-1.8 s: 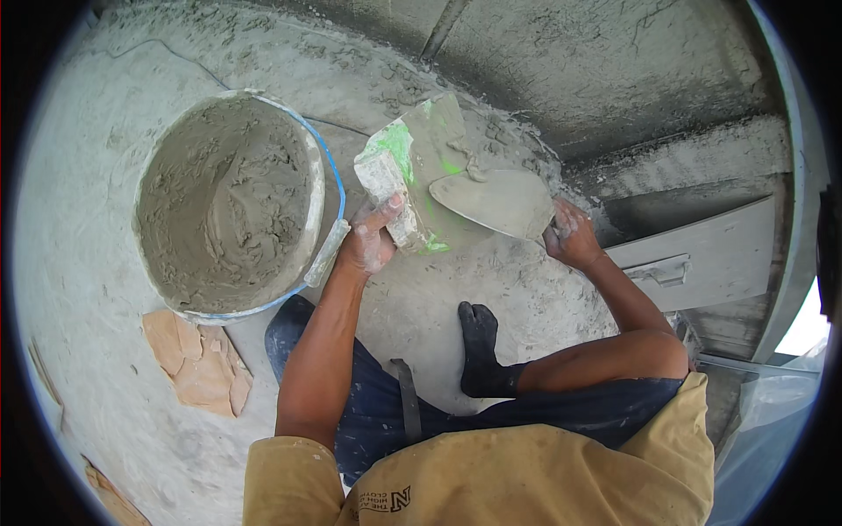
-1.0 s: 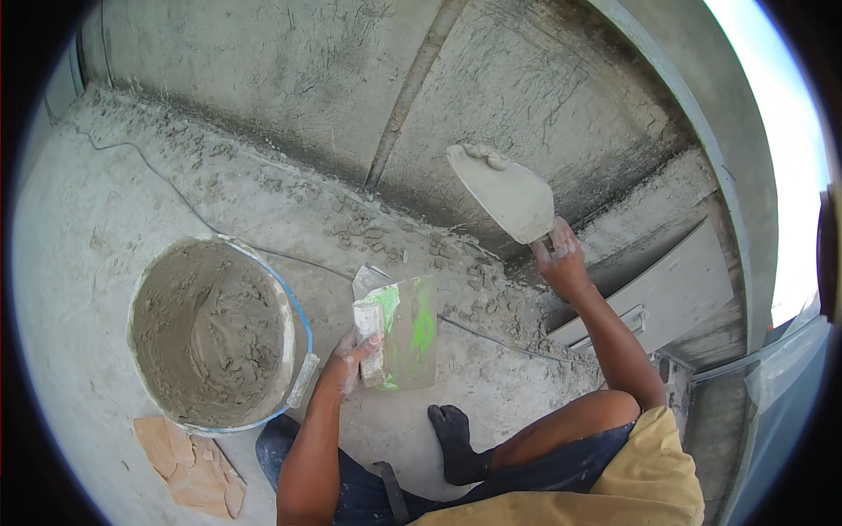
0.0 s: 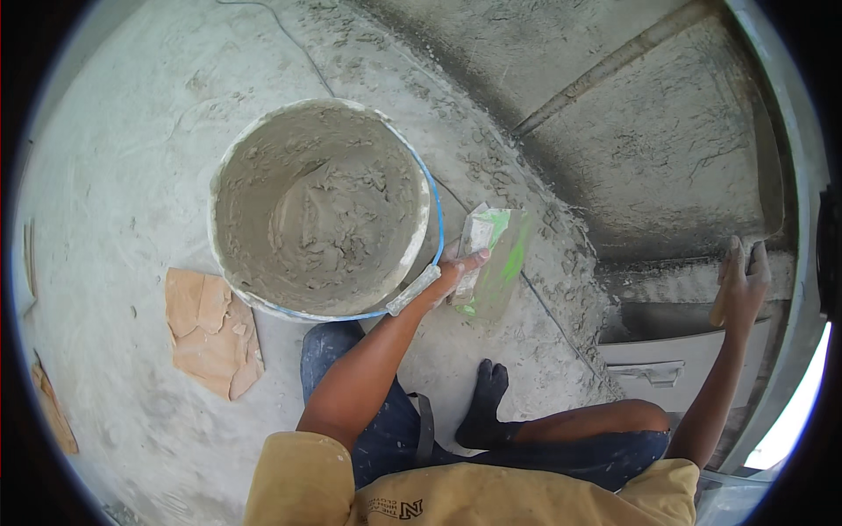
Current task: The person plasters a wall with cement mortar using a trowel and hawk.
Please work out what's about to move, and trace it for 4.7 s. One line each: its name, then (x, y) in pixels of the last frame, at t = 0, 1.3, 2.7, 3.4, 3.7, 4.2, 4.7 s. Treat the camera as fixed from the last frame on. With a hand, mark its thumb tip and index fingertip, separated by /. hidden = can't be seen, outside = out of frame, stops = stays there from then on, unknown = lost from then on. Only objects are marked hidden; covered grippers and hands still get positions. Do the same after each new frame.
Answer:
steel trowel with wooden handle: (766, 191) (326, 254) (547, 258) (504, 246) (531, 240) (517, 241) (558, 228)
green plastic mortar hawk: (492, 263) (433, 288) (453, 242) (452, 248) (453, 240) (452, 245) (461, 264)
left hand: (482, 253)/(476, 244) (439, 252)/(412, 204) (421, 225)/(420, 215) (436, 233)/(443, 224) (419, 227)/(429, 220) (430, 235)/(436, 227) (436, 253)/(438, 243)
right hand: (729, 233)/(728, 238) (379, 248)/(381, 242) (550, 311)/(553, 298) (528, 300)/(519, 304) (555, 295)/(544, 295) (542, 295)/(548, 288) (582, 265)/(592, 244)

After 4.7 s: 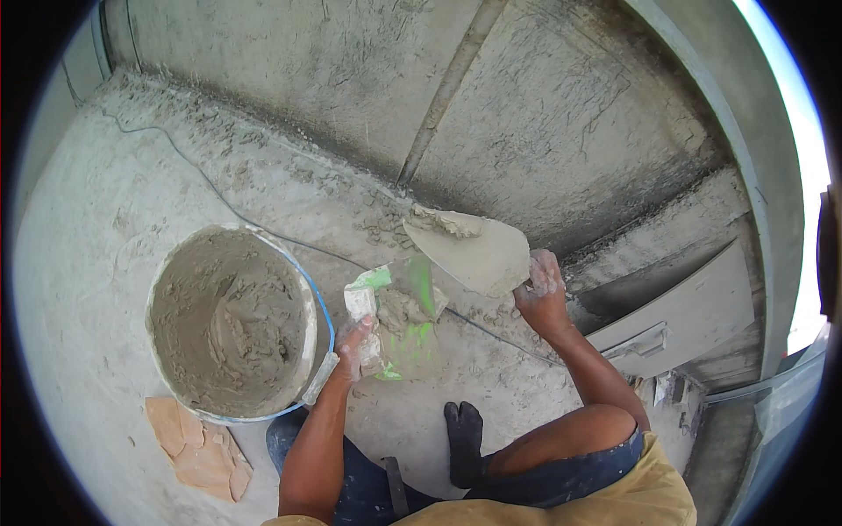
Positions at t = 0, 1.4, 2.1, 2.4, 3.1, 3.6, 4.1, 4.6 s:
steel trowel with wooden handle: (480, 254) (639, 32) (616, 19) (626, 38) (680, 71) outside (674, 76) (552, 245)
left hand: (366, 317)/(372, 305) (375, 309)/(377, 300) (377, 307)/(377, 297) (378, 305)/(378, 294) (370, 304)/(372, 296) (372, 302)/(373, 294) (372, 304)/(373, 296) (371, 295)/(387, 290)
right hand: (518, 281)/(520, 257) (631, 98)/(645, 105) (611, 76)/(631, 65) (634, 102)/(649, 107) (672, 133)/(680, 153) (577, 31)/(590, 52) (674, 127)/(674, 148) (581, 302)/(586, 308)

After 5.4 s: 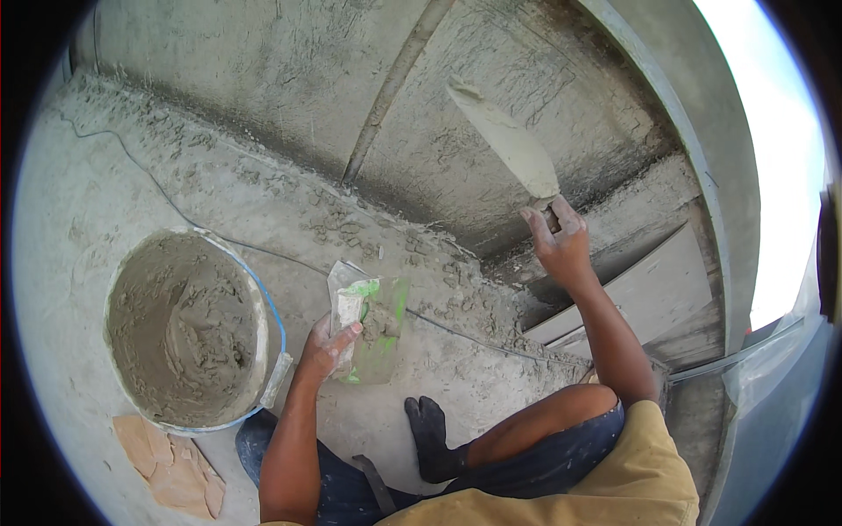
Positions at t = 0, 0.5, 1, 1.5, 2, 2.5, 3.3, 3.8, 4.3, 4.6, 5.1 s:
steel trowel with wooden handle: (516, 151) (608, 43) (574, 10) (601, 58) (589, 52) (615, 52) (615, 61) (677, 182) (603, 55) (693, 196) (440, 309)
green plastic mortar hawk: (370, 330) (362, 320) (362, 320) (362, 318) (359, 320) (356, 321) (352, 318) (349, 318) (341, 317) (348, 317) (386, 350)
left hand: (357, 325)/(356, 311) (348, 313)/(349, 304) (349, 313)/(347, 305) (348, 312)/(348, 303) (347, 314)/(347, 306) (346, 313)/(344, 304) (343, 309)/(341, 299) (340, 309)/(340, 297) (332, 308)/(329, 297) (334, 307)/(332, 296) (350, 333)/(364, 321)
right hand: (526, 213)/(538, 209) (609, 97)/(623, 114) (578, 56)/(596, 68) (611, 117)/(623, 126) (599, 103)/(613, 121) (623, 96)/(630, 119) (611, 102)/(614, 125) (666, 230)/(666, 251) (603, 91)/(609, 105) (684, 224)/(683, 243) (512, 342)/(501, 361)

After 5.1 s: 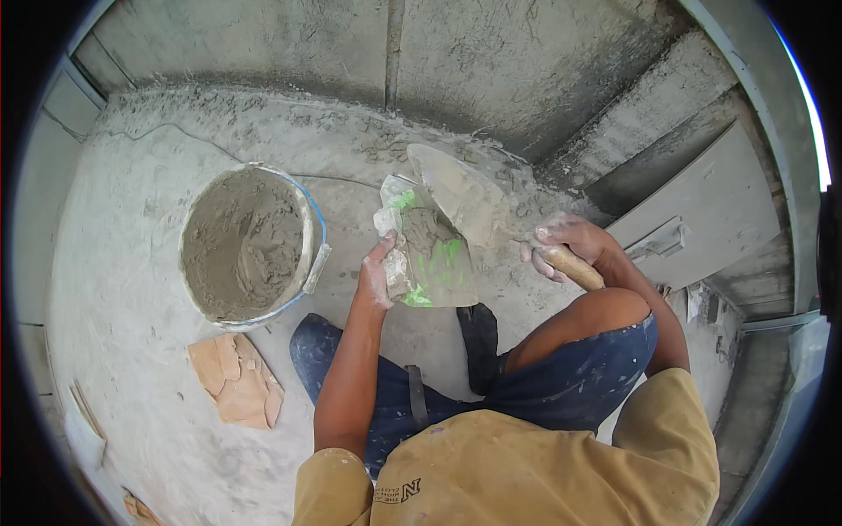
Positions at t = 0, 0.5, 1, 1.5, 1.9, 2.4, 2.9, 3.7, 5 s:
steel trowel with wooden handle: (467, 200) (512, 221) (279, 224) (261, 224) (213, 179) (219, 180) (219, 177) (219, 176) (185, 124)
green plastic mortar hawk: (429, 250) (343, 250) (201, 312) (190, 258) (162, 213) (173, 224) (178, 223) (176, 207) (112, 180)
white mortar bucket with blue handle: (249, 246) (249, 246) (249, 246) (242, 233) (202, 192) (207, 194) (209, 193) (194, 189) (194, 189)
left hand: (392, 234)/(409, 224) (293, 264)/(305, 232) (174, 347)/(174, 316) (157, 274)/(165, 257) (134, 222)/(147, 213) (160, 240)/(171, 243) (167, 240)/(174, 246) (164, 215)/(169, 223) (79, 205)/(95, 173)
right hand: (540, 233)/(534, 256) (552, 263)/(546, 266) (342, 220)/(344, 222) (282, 209)/(290, 201) (230, 174)/(250, 163) (232, 179)/(268, 144) (239, 180)/(266, 137) (223, 187)/(245, 164) (231, 149)/(232, 122)

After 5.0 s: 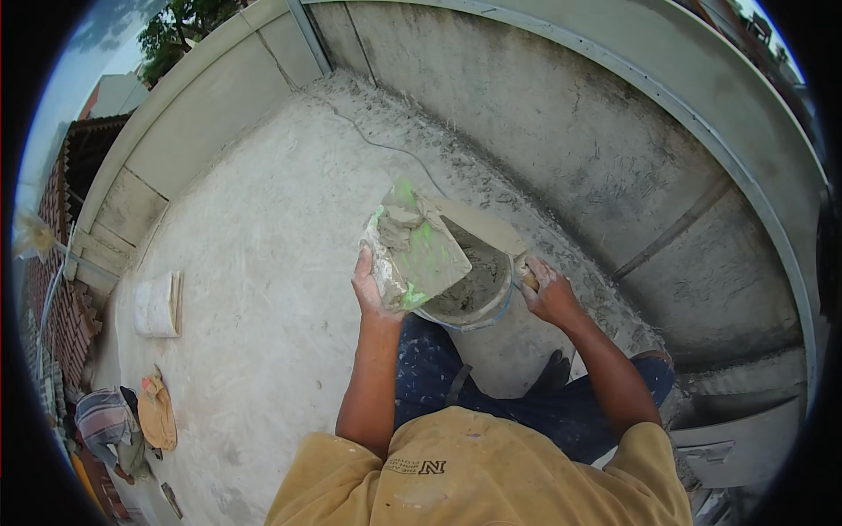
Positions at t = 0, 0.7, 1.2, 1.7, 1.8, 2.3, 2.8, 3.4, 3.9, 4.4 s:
steel trowel with wooden handle: (487, 230) (484, 229) (534, 181) (693, 199) (711, 203) (731, 209) (575, 239) (557, 237) (594, 255) (745, 201)
green plastic mortar hawk: (414, 247) (393, 211) (467, 260) (465, 287) (467, 291) (462, 296) (504, 221) (524, 208) (556, 287) (539, 328)
left hand: (365, 243)/(389, 220) (356, 243)/(368, 210) (422, 276)/(424, 250) (437, 282)/(448, 275) (438, 285)/(449, 279) (438, 286)/(449, 282) (483, 211)/(492, 212) (513, 230)/(511, 223) (533, 279)/(542, 273) (522, 323)/(524, 318)
right hand: (523, 285)/(528, 259) (525, 288)/(535, 263) (559, 243)/(572, 219) (691, 251)/(707, 239) (705, 254)/(721, 244) (717, 263)/(728, 259) (602, 274)/(604, 263) (594, 264)/(598, 244) (612, 299)/(622, 282) (726, 251)/(737, 249)

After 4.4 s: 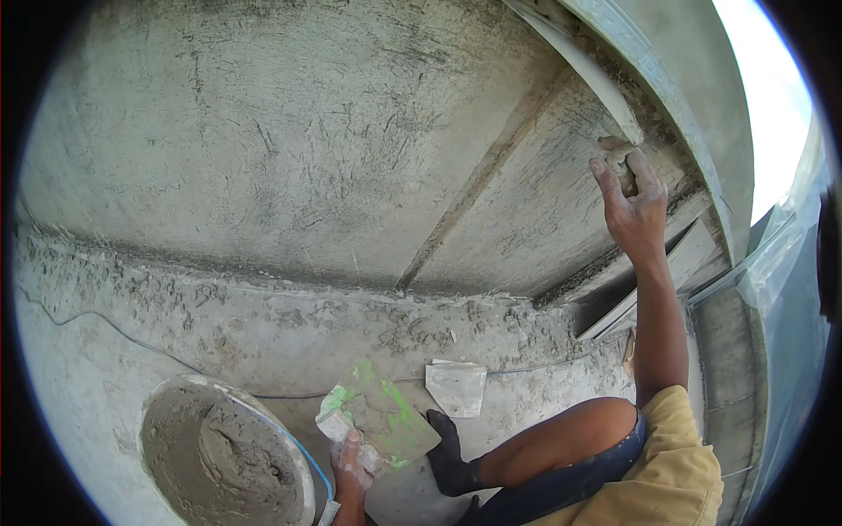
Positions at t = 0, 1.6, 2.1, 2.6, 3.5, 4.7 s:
steel trowel with wooden handle: (595, 82) (554, 52) (511, 7) (636, 83) (483, 9) (411, 367)
green plastic mortar hawk: (376, 418) (355, 414) (349, 411) (349, 409) (357, 414) (354, 378)
left hand: (354, 435)/(348, 418) (334, 425)/(331, 410) (332, 423)/(327, 404) (325, 442)/(322, 419) (331, 444)/(327, 415) (387, 421)/(366, 394)
right hand: (596, 167)/(606, 154) (583, 128)/(602, 125) (539, 93)/(559, 77) (606, 173)/(617, 165) (505, 81)/(527, 82) (442, 398)/(434, 380)

